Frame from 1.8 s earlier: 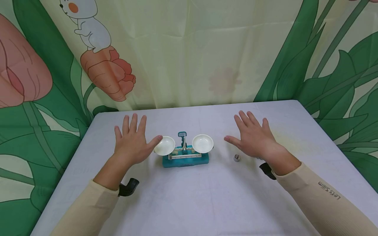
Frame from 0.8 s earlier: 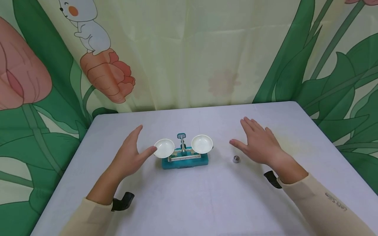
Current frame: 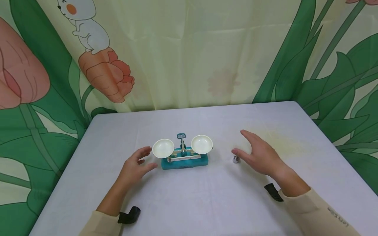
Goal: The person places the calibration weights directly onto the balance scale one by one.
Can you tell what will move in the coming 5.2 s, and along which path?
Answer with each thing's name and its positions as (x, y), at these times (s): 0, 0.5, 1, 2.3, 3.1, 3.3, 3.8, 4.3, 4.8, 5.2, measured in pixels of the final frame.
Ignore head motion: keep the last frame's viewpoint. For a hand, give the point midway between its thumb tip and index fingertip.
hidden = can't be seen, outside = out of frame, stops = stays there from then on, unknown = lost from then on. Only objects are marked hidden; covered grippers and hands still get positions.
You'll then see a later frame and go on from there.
small silver calibration weight: hidden hidden (262, 157) hidden (261, 156) (261, 156) (261, 155) (262, 153) (252, 147) (239, 143)
left hand: (155, 156) (161, 159) (163, 159) stops
right hand: (240, 141) (244, 147) (256, 150) (262, 150) (264, 157) (264, 157) (264, 158) (265, 154) (255, 147) (241, 143)

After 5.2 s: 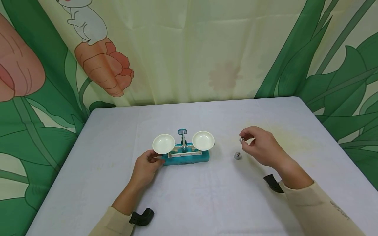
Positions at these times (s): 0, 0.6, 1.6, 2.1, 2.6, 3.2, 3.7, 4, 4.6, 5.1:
small silver calibration weight: (242, 140) (221, 138) (203, 138) stops
right hand: (244, 140) (223, 139) (204, 138) (203, 139) (208, 136) (239, 138) (257, 145) (261, 150) stops

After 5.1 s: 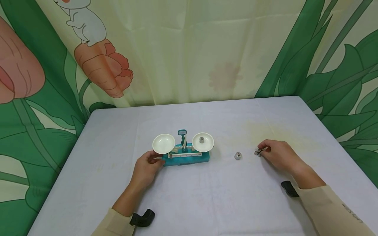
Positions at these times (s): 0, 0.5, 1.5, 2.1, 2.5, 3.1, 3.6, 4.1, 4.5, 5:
small silver calibration weight: (260, 151) (260, 145) (230, 139) (213, 140) (208, 141) stops
right hand: (263, 151) (263, 145) (232, 140) (216, 142) (209, 143) (208, 143) (213, 140) (221, 140) (236, 140) (255, 147)

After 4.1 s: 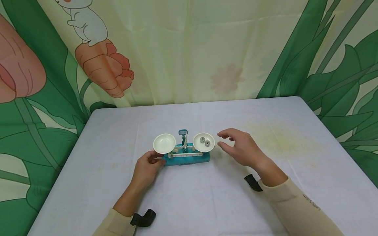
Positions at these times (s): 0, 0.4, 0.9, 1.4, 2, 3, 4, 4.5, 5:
small silver calibration weight: (257, 153) (257, 153) (257, 153) (257, 153) (257, 153) (237, 141) (209, 136) (207, 138) (206, 138)
right hand: (221, 140) (237, 141) (255, 147) (259, 153) (258, 155) (239, 142) (211, 137) (209, 138) (207, 138)

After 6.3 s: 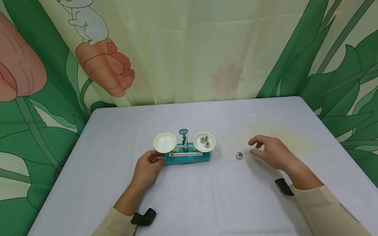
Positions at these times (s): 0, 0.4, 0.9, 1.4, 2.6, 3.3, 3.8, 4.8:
tiny silver calibration weight: hidden hidden (260, 155) (259, 155) (222, 143) (203, 144) stops
right hand: (252, 148) (260, 152) (264, 155) (262, 157) (225, 144) (205, 144) (204, 146) (217, 143)

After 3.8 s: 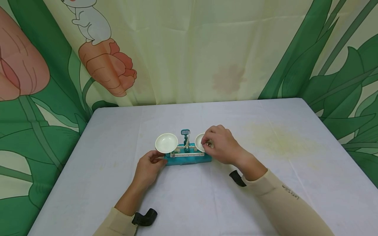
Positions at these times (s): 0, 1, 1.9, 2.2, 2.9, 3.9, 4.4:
large silver calibration weight: (240, 157) (240, 157) (240, 157) (240, 156) (240, 156) (210, 139) (174, 137)
right hand: (205, 146) (219, 143) (245, 153) (246, 155) (243, 156) (213, 139) (175, 138)

